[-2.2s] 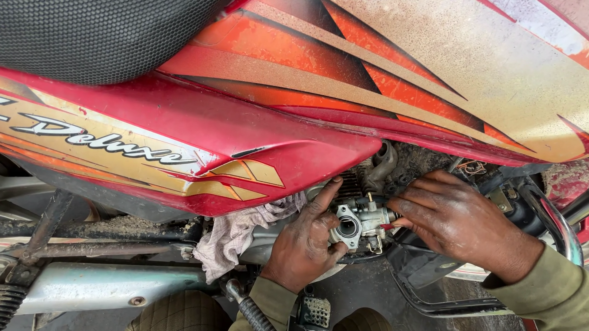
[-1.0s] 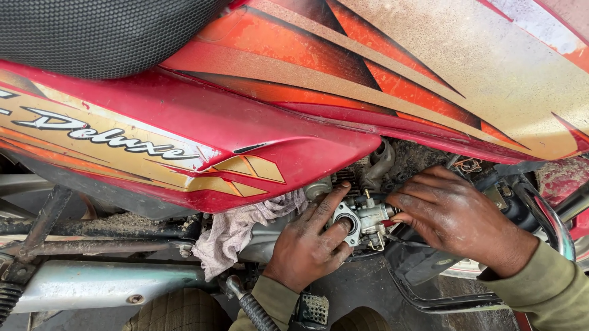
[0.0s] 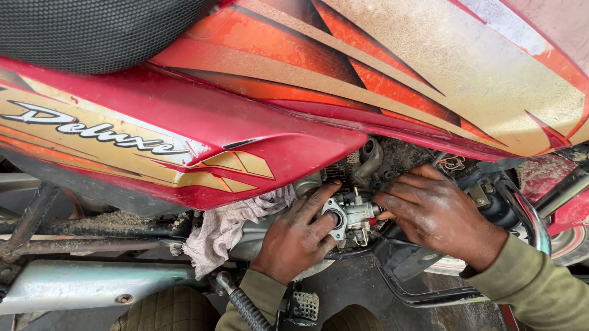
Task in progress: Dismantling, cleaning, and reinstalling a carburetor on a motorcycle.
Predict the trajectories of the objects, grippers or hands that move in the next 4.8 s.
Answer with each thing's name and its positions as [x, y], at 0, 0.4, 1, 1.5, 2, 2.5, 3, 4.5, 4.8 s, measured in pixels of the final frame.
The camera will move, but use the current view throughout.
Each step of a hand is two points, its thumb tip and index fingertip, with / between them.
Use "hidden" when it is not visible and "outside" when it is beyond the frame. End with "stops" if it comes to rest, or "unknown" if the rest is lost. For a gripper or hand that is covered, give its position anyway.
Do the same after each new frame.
silver carburetor body: [344, 218] [343, 216] [345, 212] [347, 218] [347, 216] [339, 212] [298, 229] [345, 249] [347, 244]
throttle slide with spring and cable: [379, 209] [377, 207] [379, 200] [382, 207] [376, 200] [380, 193] [387, 206] [395, 224] [394, 225]
left hand: [335, 241]/[328, 225] [334, 244]/[328, 224] [329, 236]/[325, 215] [334, 241]/[332, 206] [329, 234]/[343, 200] [322, 238]/[331, 194] [298, 255]/[291, 208] [331, 272]/[334, 236] [335, 266]/[338, 232]
right hand: [391, 219]/[377, 200] [388, 219]/[376, 198] [383, 213]/[374, 189] [393, 213]/[378, 197] [382, 211]/[364, 184] [402, 201]/[382, 178] [401, 218]/[395, 193] [407, 229]/[424, 224] [407, 231]/[419, 225]

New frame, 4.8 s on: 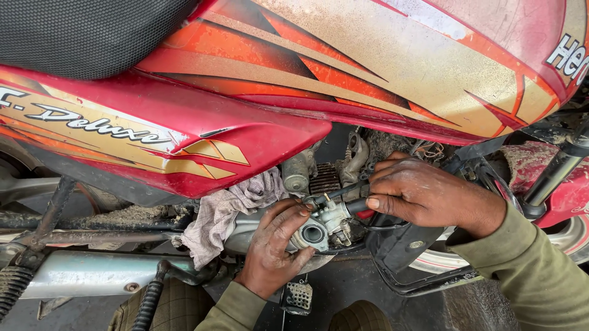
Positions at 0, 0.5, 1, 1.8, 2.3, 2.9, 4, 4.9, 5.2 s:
silver carburetor body: [319, 226] [330, 220] [331, 220] [333, 226] [327, 221] [317, 200] [318, 207] stops
throttle slide with spring and cable: [360, 205] [364, 200] [369, 195] [367, 205] [361, 191] [352, 172] [353, 179] stops
left hand: [313, 249]/[306, 213] [322, 242]/[322, 204] [318, 242]/[322, 205] [329, 248]/[340, 228] [333, 234]/[321, 207] [332, 219]/[307, 189] [334, 223]/[316, 196] [332, 227]/[319, 200] [290, 209]/[307, 190]
right hand: [369, 209]/[384, 205] [363, 212]/[376, 203] [364, 212]/[358, 194] [353, 231]/[344, 201] [356, 231]/[344, 205] [355, 189]/[346, 169] [353, 195]/[349, 177] [357, 187]/[345, 171] [356, 189]/[345, 174]

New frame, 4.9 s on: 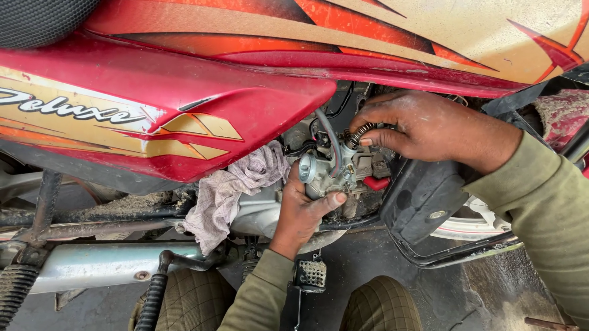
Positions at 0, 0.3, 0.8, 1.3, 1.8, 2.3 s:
throttle slide with spring and cable: [360, 133] [359, 136] [367, 146] [365, 152] [366, 151] [363, 147]
left hand: [341, 193]/[325, 165] [294, 177]/[311, 156] [344, 201]/[312, 171] [343, 199]/[317, 169] [343, 196]/[323, 166] [342, 195]/[325, 168]
right hand: [367, 146]/[352, 129] [366, 148]/[353, 132] [375, 170]/[356, 153] [365, 172]/[350, 154] [365, 158]/[357, 142] [365, 162]/[358, 149]

